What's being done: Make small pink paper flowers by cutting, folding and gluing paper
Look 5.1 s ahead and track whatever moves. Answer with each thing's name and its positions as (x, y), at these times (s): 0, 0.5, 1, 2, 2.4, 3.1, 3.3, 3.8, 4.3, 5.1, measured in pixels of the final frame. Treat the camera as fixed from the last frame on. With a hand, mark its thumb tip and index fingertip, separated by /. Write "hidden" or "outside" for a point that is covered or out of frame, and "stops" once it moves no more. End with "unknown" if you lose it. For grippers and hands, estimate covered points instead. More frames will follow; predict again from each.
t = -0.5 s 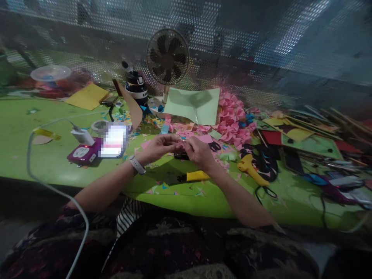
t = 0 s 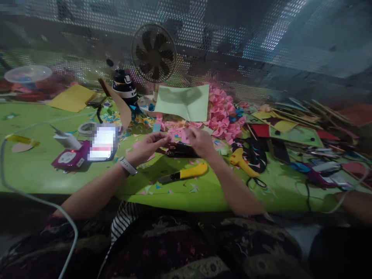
small folded pink paper piece: (170, 139) (169, 136) (168, 135) (163, 129) (163, 129) (164, 130) (164, 130) (163, 129) (165, 132) (161, 129)
black-handled scissors: (207, 140) (210, 138) (213, 137) (173, 138) stops
left hand: (171, 139)/(169, 141) (170, 137)/(168, 139) (168, 135)/(167, 136) (164, 129)/(163, 131) (165, 129)/(164, 132) (165, 130)/(163, 132) (165, 130)/(163, 133) (164, 129)/(163, 131) (166, 132)/(165, 134) (164, 129)/(163, 132)
right hand: (187, 131)/(188, 139) (205, 143)/(209, 145) (216, 142)/(220, 143) (172, 148)/(179, 146) (172, 148)/(179, 147) (170, 148)/(180, 147) (171, 147)/(181, 147) (172, 146)/(180, 148) (171, 148)/(181, 148) (173, 147)/(185, 148)

